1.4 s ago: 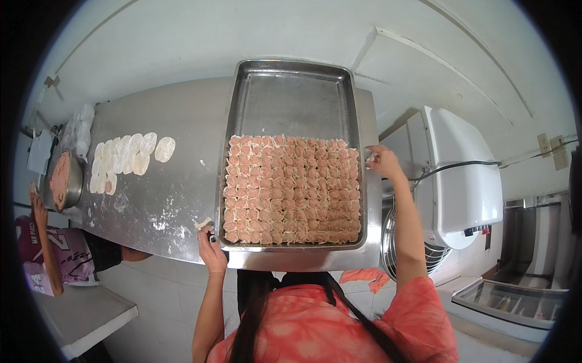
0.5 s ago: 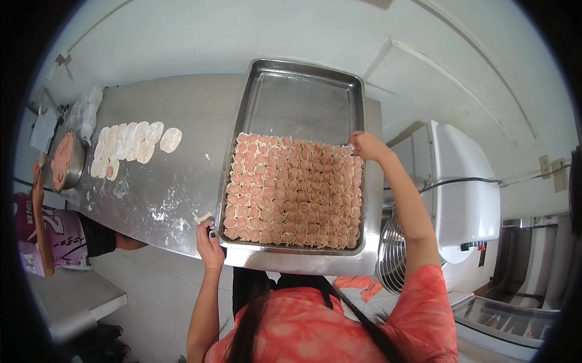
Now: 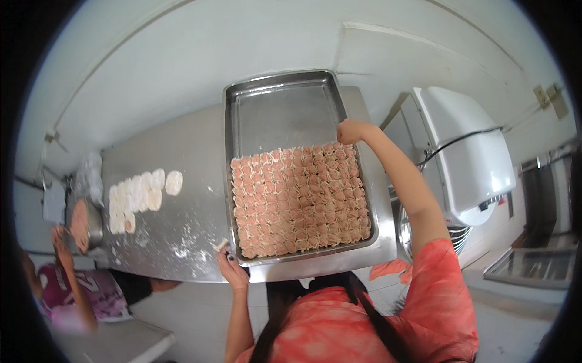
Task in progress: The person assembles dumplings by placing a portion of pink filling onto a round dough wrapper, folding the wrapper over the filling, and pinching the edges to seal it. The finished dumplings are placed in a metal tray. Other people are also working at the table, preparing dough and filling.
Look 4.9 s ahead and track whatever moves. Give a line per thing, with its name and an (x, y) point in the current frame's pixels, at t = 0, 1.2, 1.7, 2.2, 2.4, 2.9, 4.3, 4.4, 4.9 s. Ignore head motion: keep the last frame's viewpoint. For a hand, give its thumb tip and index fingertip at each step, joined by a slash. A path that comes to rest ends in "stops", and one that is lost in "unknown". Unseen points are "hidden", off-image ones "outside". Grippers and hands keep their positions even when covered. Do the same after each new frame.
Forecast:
metal tray of dumplings: (296, 165) (300, 177) (311, 173) (308, 175) stops
left hand: (232, 256)/(228, 250) (267, 276)/(270, 269) (273, 172)/(280, 164) (312, 132)/(322, 133) (325, 123)/(336, 125) (335, 130)/(343, 132) (321, 144)/(328, 140) (326, 145)/(334, 146) (286, 173)/(296, 168)
right hand: (344, 139)/(346, 140) (398, 178)/(403, 170) (383, 254)/(386, 246) (391, 242)/(392, 235) (390, 241)/(393, 232) (386, 239)/(388, 229) (384, 237)/(387, 229) stops

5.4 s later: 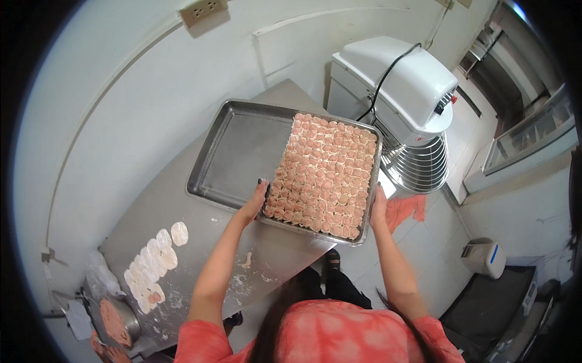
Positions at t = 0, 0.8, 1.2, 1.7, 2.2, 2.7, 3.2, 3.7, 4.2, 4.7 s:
metal tray of dumplings: (286, 169) (284, 169) (288, 164) (289, 165) (297, 155) (296, 156) (292, 153) stops
left hand: (263, 181)/(265, 180) (245, 211)/(230, 208) (243, 198)/(245, 193) (234, 192)/(239, 193) (241, 194)/(245, 193) (252, 209)/(252, 205) (233, 265)/(233, 261) (259, 349)/(259, 346) (268, 352)/(265, 350) (288, 358)/(285, 358)
right hand: (377, 187)/(373, 182) (372, 195)/(373, 199) (350, 217)/(351, 224) (335, 229)/(335, 232) (323, 225)/(319, 230) (331, 225)/(325, 234) (328, 107)/(331, 113) (317, 114)/(327, 118) (309, 115)/(312, 119) (293, 122)/(295, 122)

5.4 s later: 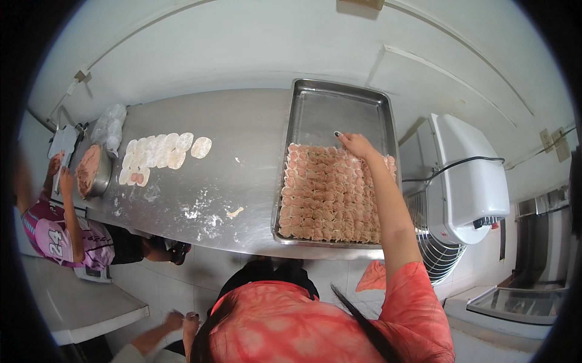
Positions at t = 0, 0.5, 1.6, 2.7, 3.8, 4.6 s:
dumpling wrapper with pink filling: (143, 177) (143, 177) (143, 177) (149, 200) (146, 199) (182, 190)
left hand: (197, 316)/(195, 313) (198, 317)/(196, 315) (159, 222)/(159, 220) (156, 210)/(154, 208) (154, 207)/(156, 196) (195, 197)/(193, 194)
right hand: (338, 136)/(340, 134) (319, 135)/(322, 137) (312, 141)/(312, 134) (173, 205)/(169, 196) (165, 202)/(162, 194) (201, 202)/(200, 188)

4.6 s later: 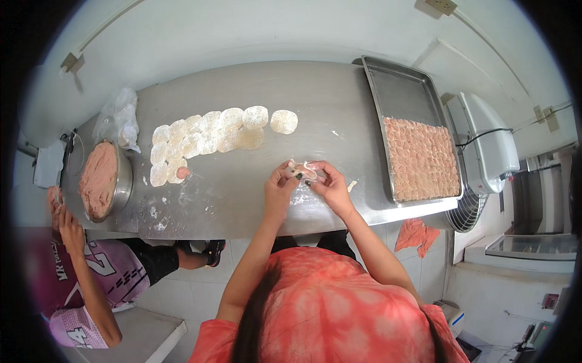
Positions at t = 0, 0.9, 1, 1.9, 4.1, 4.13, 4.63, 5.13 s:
dumpling wrapper with pink filling: (302, 172) (314, 194) (315, 194) (321, 201) (316, 197) (320, 194) (381, 110) (375, 112)
left hand: (296, 179)/(293, 176) (309, 200)/(306, 190) (309, 200)/(307, 191) (316, 208)/(314, 197) (299, 207)/(297, 197) (291, 208)/(289, 199) (249, 228)/(245, 218) (257, 226)/(253, 215)
right hand: (312, 183)/(310, 166) (320, 198)/(316, 186) (321, 199)/(316, 188) (326, 205)/(322, 195) (325, 206)/(315, 197) (328, 203)/(318, 194) (382, 114)/(378, 107) (377, 114)/(371, 113)

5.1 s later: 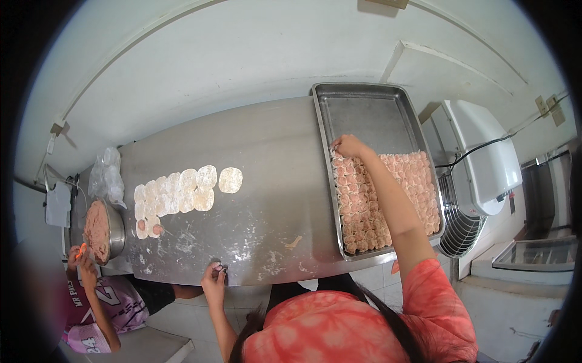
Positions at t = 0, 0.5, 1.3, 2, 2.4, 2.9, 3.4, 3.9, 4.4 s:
dumpling wrapper with pink filling: (155, 228) (155, 228) (155, 228) (155, 228) (156, 232) (182, 265) (181, 259) (197, 244) (214, 235)
left hand: (221, 274)/(217, 264) (218, 274)/(214, 266) (220, 274)/(218, 266) (165, 243)/(161, 240) (167, 232)/(163, 235) (194, 265)/(185, 260) (188, 260)/(188, 252) (202, 239)/(203, 234) (224, 239)/(222, 235)
right hand: (338, 149)/(332, 148) (340, 148)/(336, 147) (341, 149)/(330, 146) (355, 158)/(342, 150) (303, 223)/(292, 216) (203, 257)/(195, 249) (195, 251)/(190, 242) (214, 232)/(209, 227) (240, 238)/(234, 226)

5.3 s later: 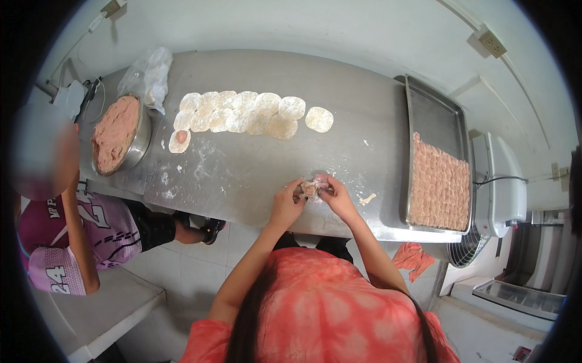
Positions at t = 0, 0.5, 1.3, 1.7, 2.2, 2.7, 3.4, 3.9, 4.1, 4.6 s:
dumpling wrapper with pink filling: (309, 189) (308, 194) (310, 191) (309, 192) (314, 193) (321, 194) (325, 192) (325, 191) (323, 191) (328, 193)
left hand: (302, 200)/(303, 179) (304, 200)/(301, 188) (306, 198)/(304, 187) (309, 199)/(305, 187) (309, 198)/(306, 187) (319, 200)/(315, 191) (319, 199)/(317, 188) (318, 196)/(318, 185) (319, 196)/(318, 185) (321, 198)/(322, 187)
right hand: (317, 195)/(318, 179) (315, 199)/(312, 186) (318, 195)/(316, 185) (321, 200)/(314, 192) (320, 199)/(318, 189) (327, 201)/(323, 188) (331, 199)/(326, 185) (330, 195)/(327, 184) (330, 196)/(326, 185) (334, 198)/(330, 186)

